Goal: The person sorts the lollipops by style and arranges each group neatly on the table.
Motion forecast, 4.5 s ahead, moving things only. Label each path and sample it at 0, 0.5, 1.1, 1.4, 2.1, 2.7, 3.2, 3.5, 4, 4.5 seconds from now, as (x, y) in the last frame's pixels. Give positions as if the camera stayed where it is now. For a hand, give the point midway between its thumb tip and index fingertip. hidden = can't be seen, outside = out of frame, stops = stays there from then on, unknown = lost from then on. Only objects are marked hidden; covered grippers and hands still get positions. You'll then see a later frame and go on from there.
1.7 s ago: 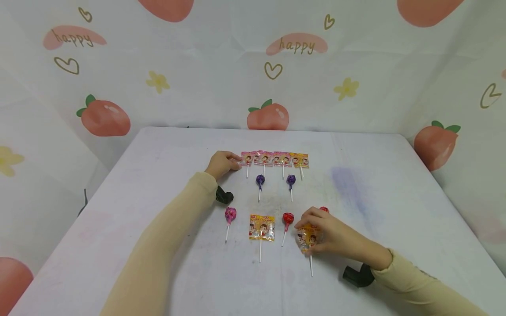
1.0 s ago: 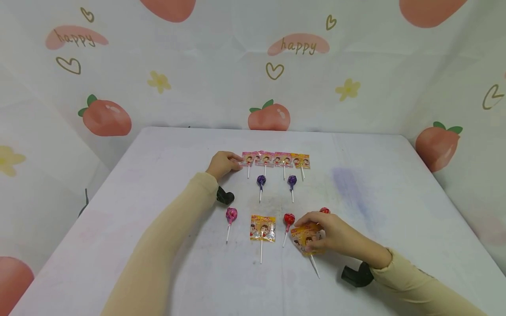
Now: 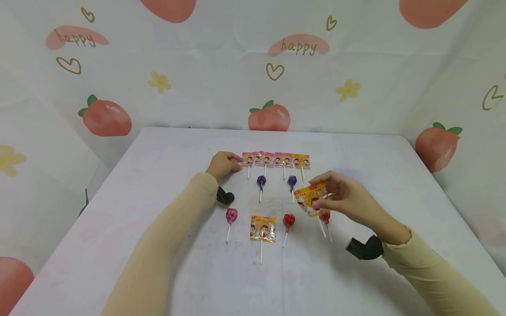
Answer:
flat lollipop in orange wrapper: (311, 199) (326, 147) (323, 144) (320, 153) (320, 162) stops
right hand: (309, 196) (326, 140) (324, 137) (322, 148) (321, 156) (321, 158) (321, 158) (322, 158) (324, 150) (305, 146)

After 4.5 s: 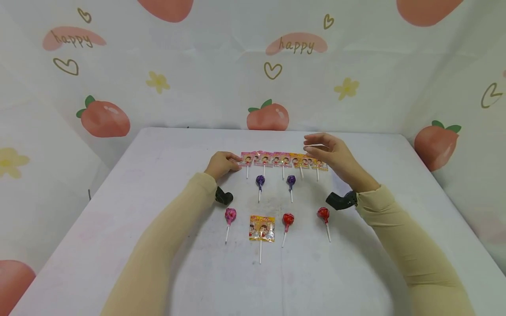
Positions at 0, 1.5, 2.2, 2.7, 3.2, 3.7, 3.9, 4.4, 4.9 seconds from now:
right hand: (304, 145) (250, 227) (249, 231) (248, 230) (247, 227) (247, 223) stops

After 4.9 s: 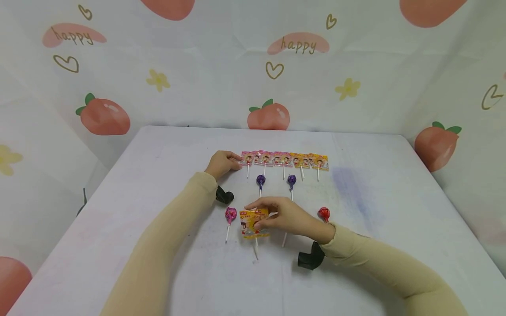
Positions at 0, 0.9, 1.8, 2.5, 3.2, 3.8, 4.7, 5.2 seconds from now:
flat lollipop in orange wrapper: (255, 224) (319, 151) (341, 143) (339, 160) stops
left hand: (239, 164) (239, 164) (239, 164) (239, 164) (239, 164) (237, 159) (227, 178) (231, 211)
right hand: (247, 220) (319, 144) (349, 134) (343, 154) (343, 159) stops

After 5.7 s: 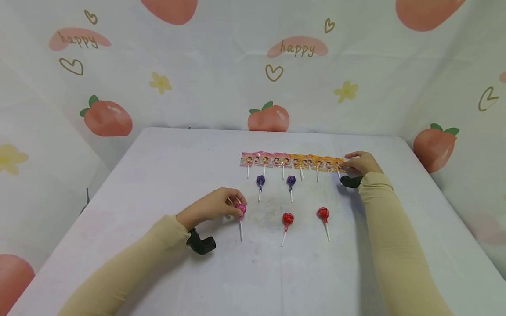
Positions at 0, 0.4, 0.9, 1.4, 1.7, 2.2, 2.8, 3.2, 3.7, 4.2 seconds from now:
pink ball lollipop: (241, 213) (253, 216) stops
red ball lollipop: (287, 222) (287, 222) (287, 222) (287, 222) (287, 222) (287, 222) (286, 221) (272, 213) (265, 217) (265, 217)
left hand: (241, 213) (255, 213) stops
right hand: (342, 162) (344, 161) (344, 162) (345, 155) (332, 145) (288, 194) (282, 220) (270, 211) (261, 216) (260, 216)

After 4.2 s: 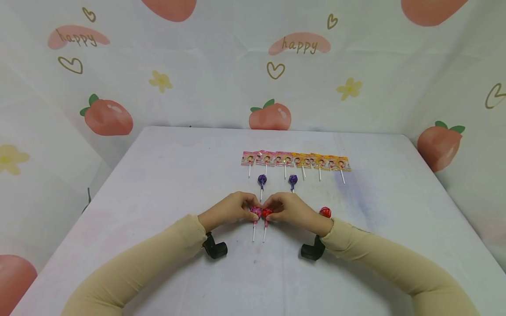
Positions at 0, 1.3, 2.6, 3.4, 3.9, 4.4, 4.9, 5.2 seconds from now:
red ball lollipop: (326, 213) (326, 213) (326, 213) (325, 216) (320, 200) (297, 202) (281, 215) (278, 217)
right hand: (262, 216) (262, 215) (320, 200) (321, 214) (316, 197) (294, 199) (278, 213) (274, 216)

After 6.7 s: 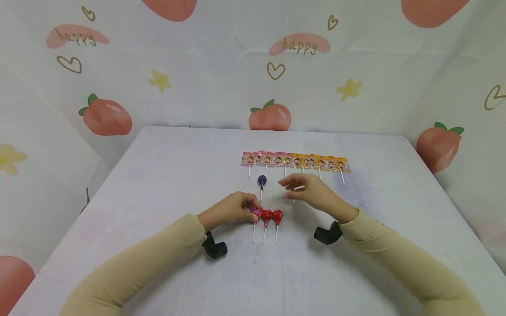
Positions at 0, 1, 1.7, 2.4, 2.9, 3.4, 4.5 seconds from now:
purple ball lollipop: (293, 183) (292, 182) (295, 177) (294, 204) (287, 218) stops
right hand: (279, 191) (286, 179) (291, 175) (289, 202) (283, 216) (282, 217) (271, 170)

